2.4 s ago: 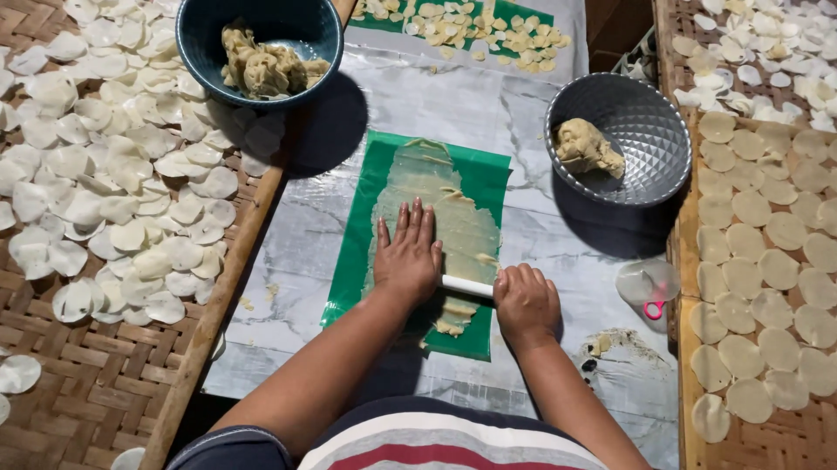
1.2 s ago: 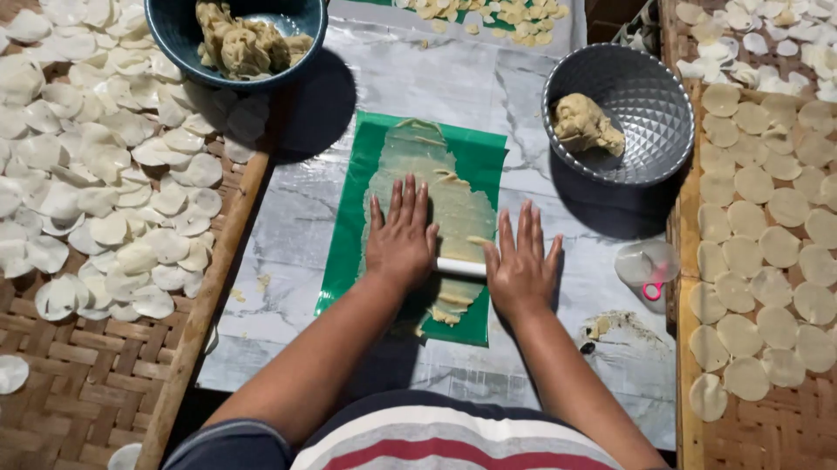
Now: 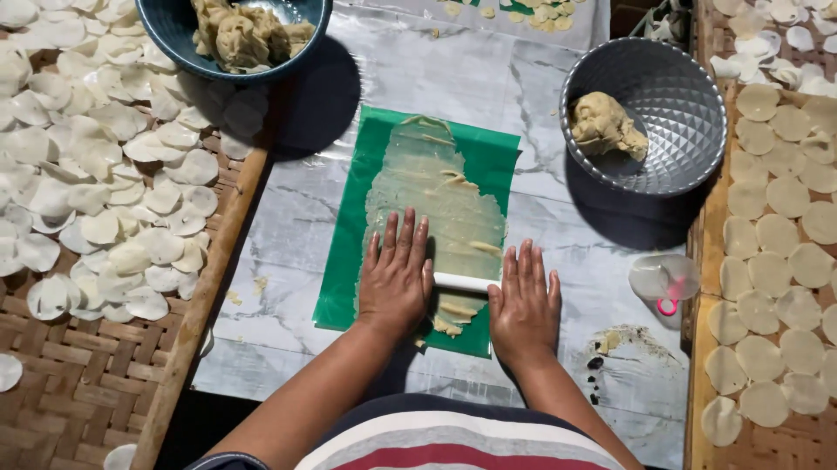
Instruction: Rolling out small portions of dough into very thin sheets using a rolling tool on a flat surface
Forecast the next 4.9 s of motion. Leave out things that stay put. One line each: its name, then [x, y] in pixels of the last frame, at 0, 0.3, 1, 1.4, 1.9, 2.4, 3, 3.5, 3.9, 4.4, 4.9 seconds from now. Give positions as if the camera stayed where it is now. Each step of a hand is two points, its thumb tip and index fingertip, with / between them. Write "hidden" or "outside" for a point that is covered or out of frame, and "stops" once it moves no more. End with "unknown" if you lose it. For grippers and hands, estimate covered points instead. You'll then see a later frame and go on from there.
white rolling pin: [468, 283] [467, 265] [476, 283] [468, 313] [473, 300] [456, 313] [456, 301] [450, 308] [451, 300] [446, 311] [443, 338]
left hand: [428, 264]/[424, 220] [423, 210]/[404, 168] [441, 228]/[423, 188] [431, 302]/[423, 259] [436, 279]/[431, 242] [411, 283]/[406, 239] [416, 285]/[412, 246] [416, 294]/[421, 260] [414, 271]/[420, 231] [409, 291]/[410, 253] [408, 325]/[404, 281]
right hand: [492, 286]/[509, 249] [501, 228]/[515, 200] [513, 249]/[529, 221] [502, 316]/[520, 279] [493, 312]/[503, 274] [471, 328]/[497, 287] [476, 325]/[500, 287] [488, 332]/[480, 305] [474, 279]/[502, 253] [478, 299]/[501, 270] [462, 350]/[485, 314]

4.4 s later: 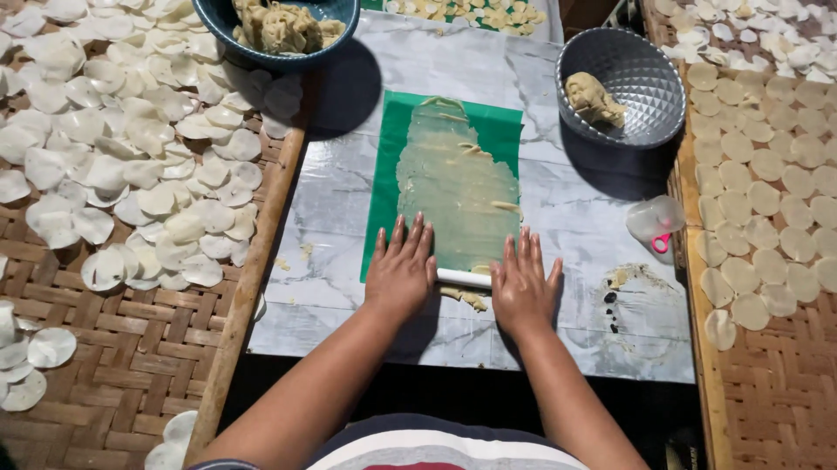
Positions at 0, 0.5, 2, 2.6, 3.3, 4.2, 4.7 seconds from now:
white rolling pin: [467, 278] [471, 298] [470, 269] [484, 258] [479, 201] [475, 166] [479, 229]
left hand: [434, 259]/[429, 226] [438, 288]/[433, 246] [441, 246]/[430, 208] [450, 275]/[435, 232] [446, 141]/[429, 104] [447, 146]/[437, 124] [446, 208]/[442, 175]
right hand: [495, 264]/[510, 238] [488, 309]/[505, 273] [488, 255]/[503, 222] [492, 280]/[519, 240] [501, 163]/[505, 137] [481, 168]/[500, 139] [488, 234]/[502, 203]

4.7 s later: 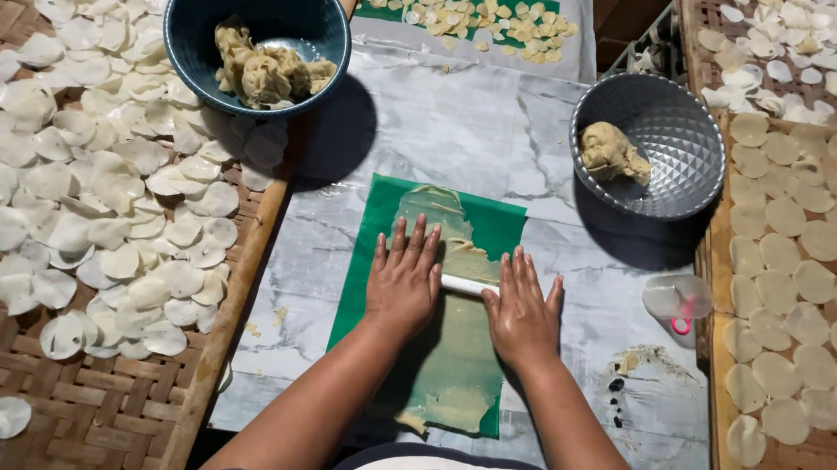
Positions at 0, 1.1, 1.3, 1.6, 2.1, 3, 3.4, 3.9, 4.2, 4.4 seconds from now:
white rolling pin: [475, 289] [479, 247] [479, 258] [481, 266] [483, 237] [483, 228] [481, 253] [479, 303] [467, 303] [485, 291]
left hand: [438, 268]/[437, 228] [452, 191]/[442, 154] [454, 220]/[440, 176] [439, 254]/[432, 211] [450, 177]/[437, 144] [451, 158]/[432, 126] [449, 209]/[430, 169] [423, 309]/[423, 262] [443, 317]/[445, 271] [443, 333]/[438, 279]
right hand: [485, 292]/[505, 257] [490, 210]/[513, 179] [487, 242]/[513, 208] [477, 276]/[504, 237] [491, 197]/[512, 166] [492, 179]/[520, 155] [484, 234]/[514, 200] [493, 312]/[496, 301] [494, 330]/[498, 306] [518, 322]/[515, 297]

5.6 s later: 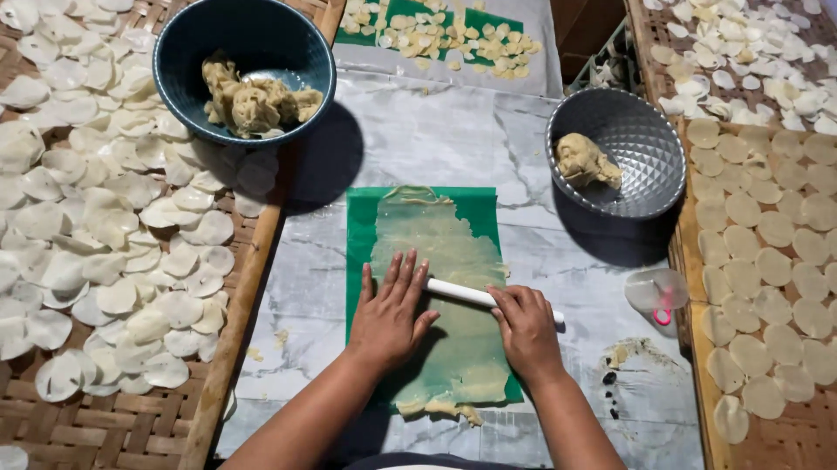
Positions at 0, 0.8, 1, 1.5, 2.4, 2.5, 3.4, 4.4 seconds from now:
white rolling pin: [490, 300] [568, 329] [568, 329] [568, 329] [568, 329] [568, 329] [568, 329] [545, 303]
small piece of dough: hidden hidden hidden [606, 194] [618, 253] [571, 277] hidden hidden
left hand: [439, 315]/[426, 264] [564, 227]/[579, 170] [608, 174]/[623, 139] [603, 183]/[607, 171] [609, 204]/[611, 173] [577, 246]/[581, 227] [421, 340]/[434, 298] [386, 274]/[368, 235]
right hand: [489, 312]/[486, 287] [620, 220]/[637, 194] [598, 180]/[606, 173] [612, 198]/[612, 186] [620, 266]/[616, 231] [574, 292]/[575, 263] [449, 368]/[427, 314] [558, 332]/[563, 305]

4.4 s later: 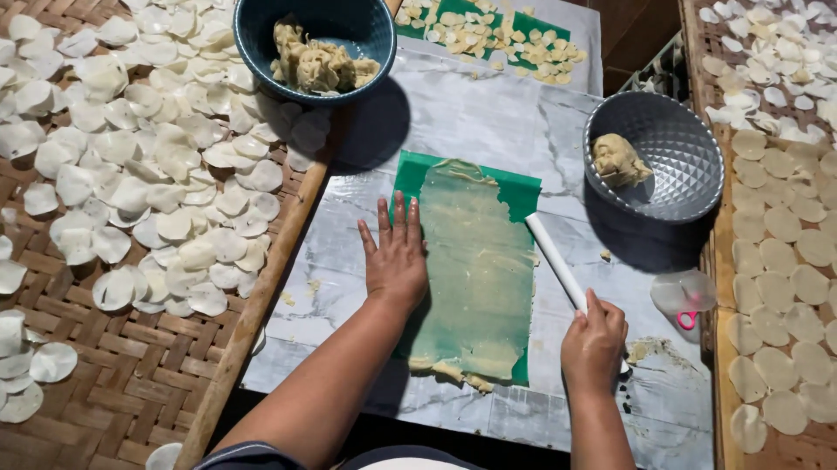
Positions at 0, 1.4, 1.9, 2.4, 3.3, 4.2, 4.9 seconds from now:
white rolling pin: [570, 287] [435, 268] [433, 278] [423, 285] [423, 290] [416, 290] [419, 305]
left hand: [421, 243]/[410, 203] [389, 229]/[374, 199] [382, 242]/[374, 208] [385, 240]/[375, 205] [381, 257]/[377, 221] [375, 247]/[371, 213] [380, 280]/[374, 243]
right hand: [580, 318]/[588, 293] [432, 278]/[441, 262] [427, 281]/[431, 251] [425, 277]/[442, 267] [421, 291]/[442, 258] [415, 276]/[433, 247] [419, 313]/[432, 274]

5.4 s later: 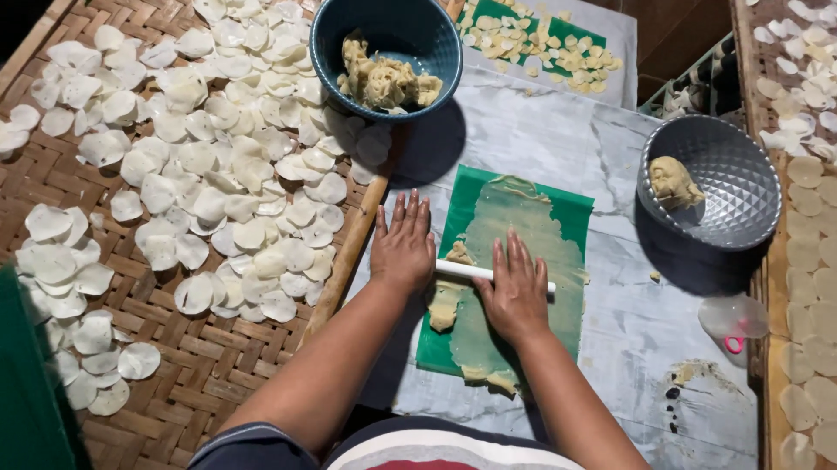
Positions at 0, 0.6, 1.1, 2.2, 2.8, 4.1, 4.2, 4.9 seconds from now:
white rolling pin: [480, 274] [479, 275] [480, 284] [480, 294] [472, 304] [481, 290] [474, 285] [462, 305]
small piece of dough: [450, 286] [450, 282] [451, 280] [452, 283] [451, 279] [450, 285] [452, 283] [446, 306]
left hand: [432, 234]/[424, 200] [432, 239]/[424, 203] [436, 244]/[428, 211] [426, 283]/[419, 245] [418, 273]/[420, 233] [432, 251]/[430, 212] [429, 247]/[427, 211] [430, 269]/[422, 228]
right hand: [474, 276]/[496, 242] [475, 277]/[499, 240] [488, 298]/[487, 276] [479, 326]/[499, 284] [482, 318]/[476, 295] [489, 304]/[482, 282] [480, 300]/[481, 273] [480, 316]/[490, 284]

